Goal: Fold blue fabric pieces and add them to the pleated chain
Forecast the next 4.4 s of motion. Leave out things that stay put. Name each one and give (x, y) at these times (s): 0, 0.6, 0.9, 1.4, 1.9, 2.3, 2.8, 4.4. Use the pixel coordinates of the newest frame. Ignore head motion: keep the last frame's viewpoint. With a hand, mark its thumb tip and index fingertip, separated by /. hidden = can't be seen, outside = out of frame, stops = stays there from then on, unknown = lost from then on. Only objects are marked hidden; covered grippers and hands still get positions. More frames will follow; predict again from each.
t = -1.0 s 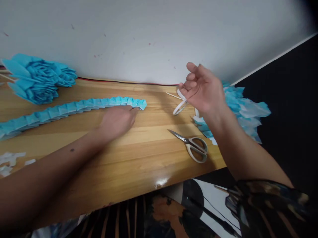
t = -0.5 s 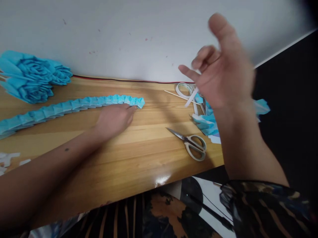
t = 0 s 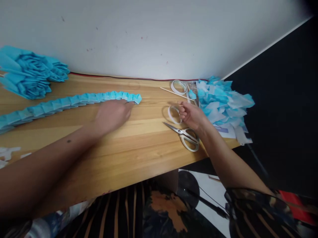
coiled white tape strip: (174, 114) (169, 107) (175, 109) (169, 113) (168, 110) (165, 108) stops
thin wooden stick: (177, 94) (177, 94) (177, 94) (177, 94) (177, 94) (171, 91) (169, 90) hidden
right hand: (181, 96)/(181, 100) (188, 81)/(178, 81) (214, 77)/(203, 75) (194, 89)/(187, 93) (204, 90)/(208, 87) (169, 91)/(166, 92) (163, 90)/(161, 92) unknown

